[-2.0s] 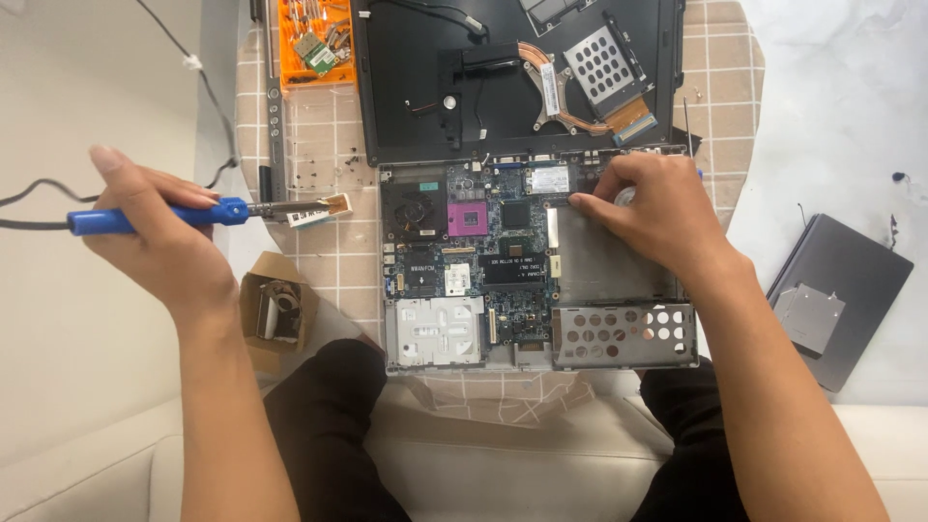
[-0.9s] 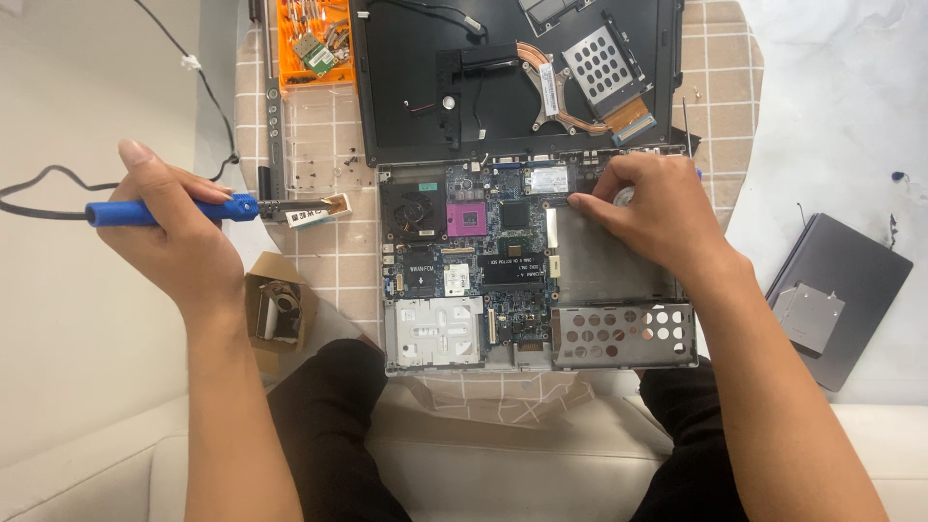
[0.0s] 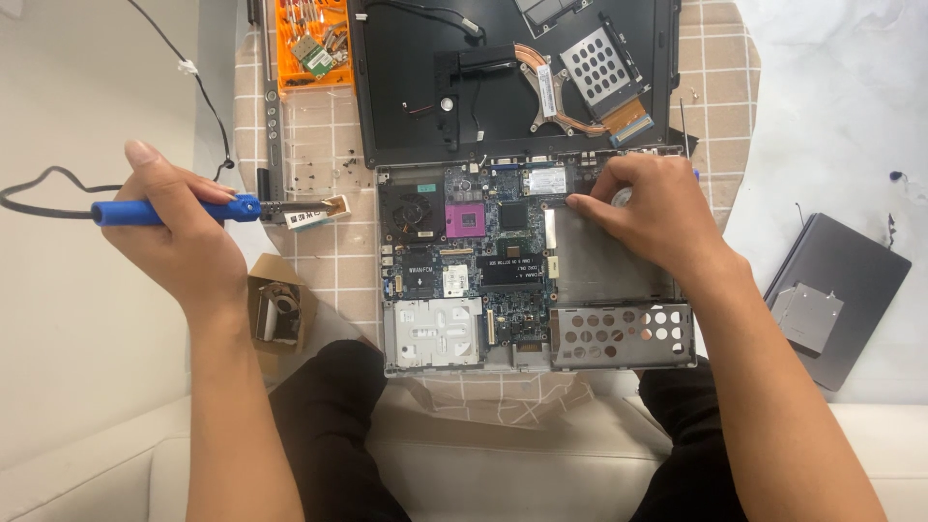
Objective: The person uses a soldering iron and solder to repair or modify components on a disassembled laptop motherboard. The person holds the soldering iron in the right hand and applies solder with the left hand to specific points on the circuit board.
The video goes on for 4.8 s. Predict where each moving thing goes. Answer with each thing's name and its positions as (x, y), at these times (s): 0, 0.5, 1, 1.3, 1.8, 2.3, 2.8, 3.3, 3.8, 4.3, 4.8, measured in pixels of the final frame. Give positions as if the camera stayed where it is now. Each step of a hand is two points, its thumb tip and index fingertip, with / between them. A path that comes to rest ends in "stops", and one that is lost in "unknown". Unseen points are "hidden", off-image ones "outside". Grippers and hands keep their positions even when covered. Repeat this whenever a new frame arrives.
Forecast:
blue soldering iron: (228, 210) (222, 215) (254, 214) (449, 202) (459, 196) (463, 197) (461, 196) (462, 195) (461, 195) (464, 195) (431, 202)
left hand: (132, 150)/(229, 207) (114, 153)/(218, 212) (138, 167)/(217, 210) (404, 149)/(451, 197) (417, 140)/(457, 193) (422, 140)/(461, 192) (423, 139)/(462, 191) (428, 138)/(462, 192) (428, 140)/(461, 192) (430, 137)/(463, 190) (377, 134)/(431, 196)

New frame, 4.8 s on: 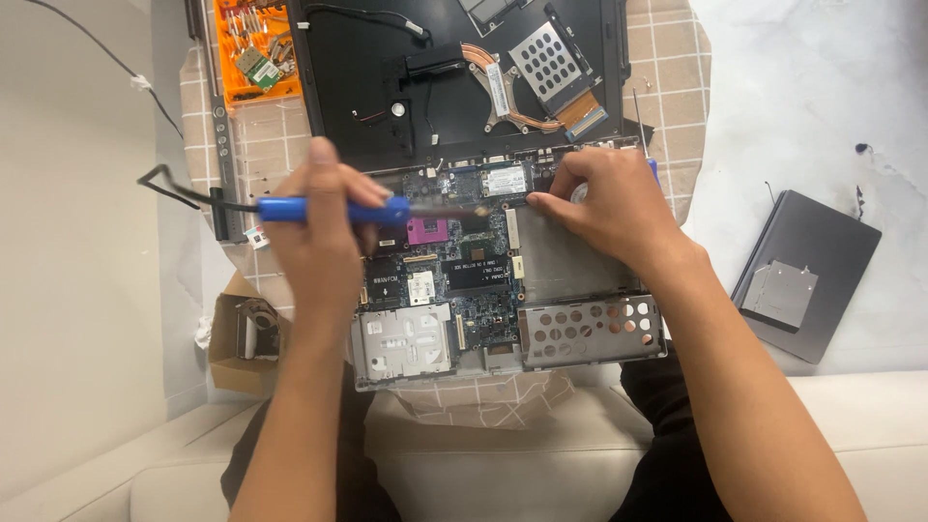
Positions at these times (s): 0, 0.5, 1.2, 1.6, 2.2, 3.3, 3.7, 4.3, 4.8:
blue soldering iron: (377, 212) (387, 210) (394, 210) stops
left hand: (312, 147)/(377, 206) (329, 143)/(389, 201) (338, 147)/(396, 203) (340, 148)/(399, 205) (342, 146)/(399, 203) stops

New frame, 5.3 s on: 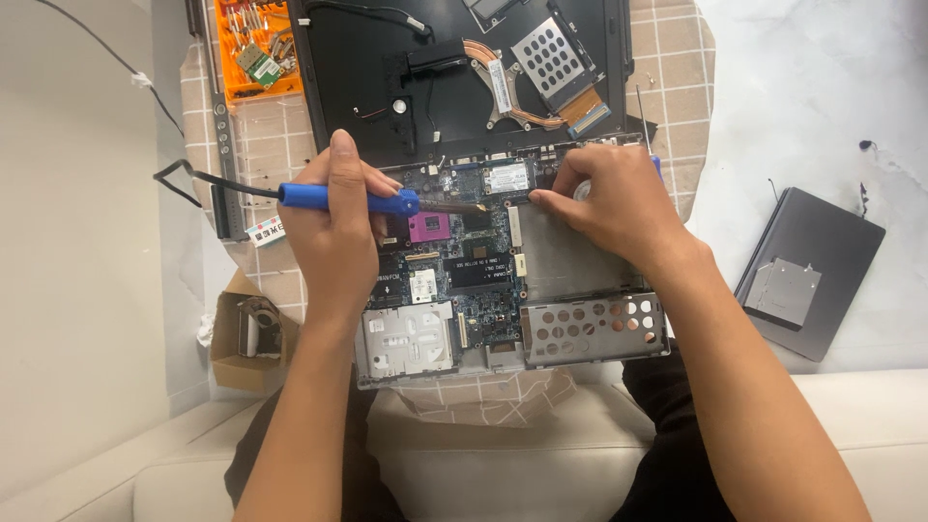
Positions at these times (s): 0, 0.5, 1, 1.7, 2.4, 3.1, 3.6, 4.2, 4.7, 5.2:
blue soldering iron: (390, 203) (395, 204) (395, 206) (397, 207) (396, 205) (398, 206) (403, 197) (412, 205) (423, 251) (426, 266)
left hand: (340, 136)/(391, 194) (344, 139)/(399, 199) (346, 140)/(398, 198) (348, 137)/(398, 199) (343, 140)/(397, 200) (348, 139)/(403, 200) (351, 139)/(408, 193) (366, 151)/(411, 197) (418, 244)/(430, 258) (432, 275)/(437, 273)

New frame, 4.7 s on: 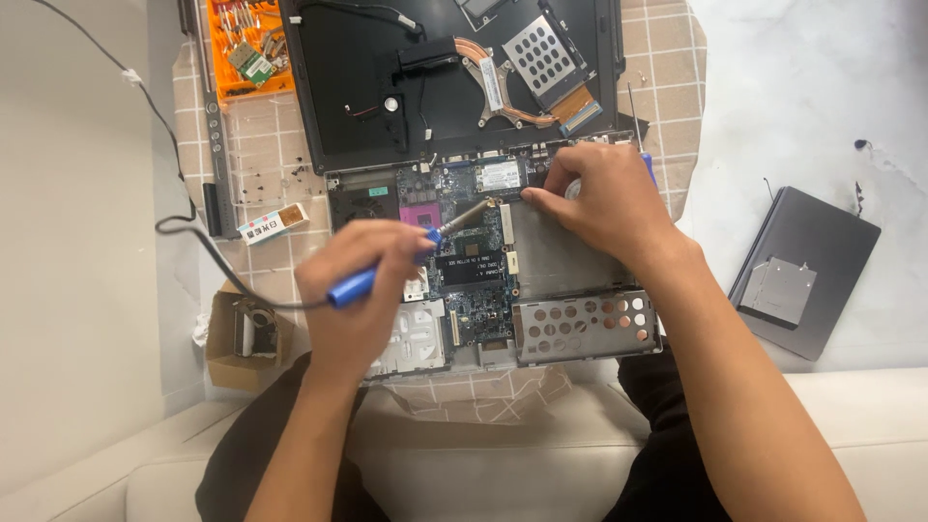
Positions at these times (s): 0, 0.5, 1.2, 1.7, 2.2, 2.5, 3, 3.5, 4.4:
left hand: (414, 239)/(426, 254) (427, 270)/(433, 269) (424, 262)/(435, 267) (423, 260)/(432, 268) (416, 253)/(427, 272) stops

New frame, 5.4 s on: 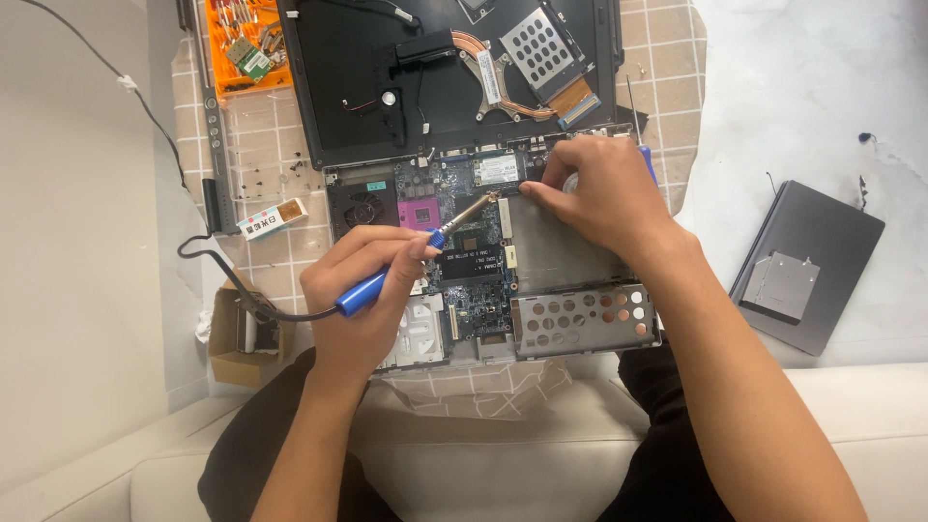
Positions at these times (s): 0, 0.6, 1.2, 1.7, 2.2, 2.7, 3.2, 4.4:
blue soldering iron: (425, 246) (436, 261) (435, 262) (129, 290) (173, 269) (181, 265) (182, 265) (162, 278)
left hand: (423, 241)/(434, 255) (448, 272)/(452, 286) (445, 274)/(447, 291) outside/(110, 288) (48, 242)/(184, 267) (64, 237)/(189, 265) (69, 236)/(190, 265) (21, 267)/(159, 278)
right hand: (528, 184)/(543, 184) (528, 186)/(544, 184) (528, 186)/(544, 184) (525, 190)/(554, 196) stops

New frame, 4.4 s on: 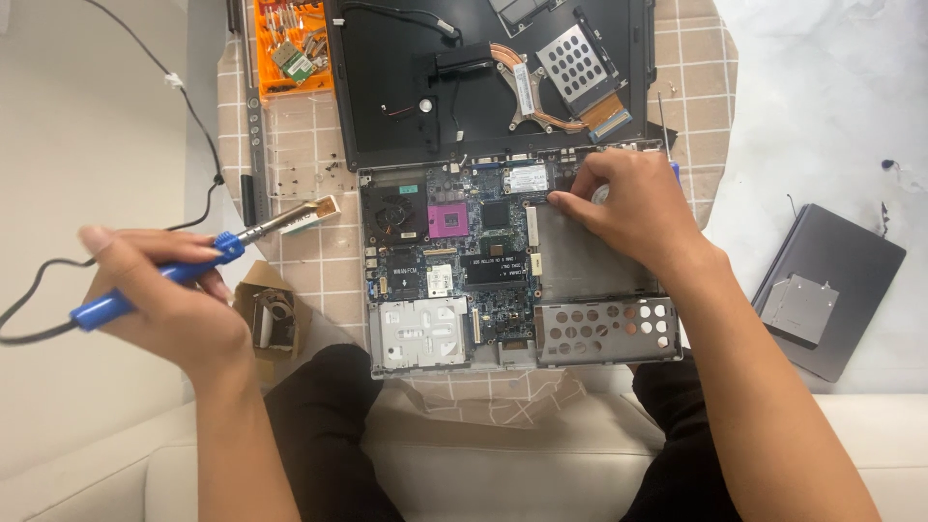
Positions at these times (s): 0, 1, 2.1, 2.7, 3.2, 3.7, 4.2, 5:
blue soldering iron: (212, 257) (443, 232) (445, 231) (448, 232) stops
left hand: (92, 237)/(208, 258) (408, 204)/(445, 243) (408, 200)/(446, 239) (417, 203)/(450, 240) (420, 205)/(454, 247) (421, 205)/(454, 243) (430, 209)/(460, 249) (430, 207)/(460, 246)

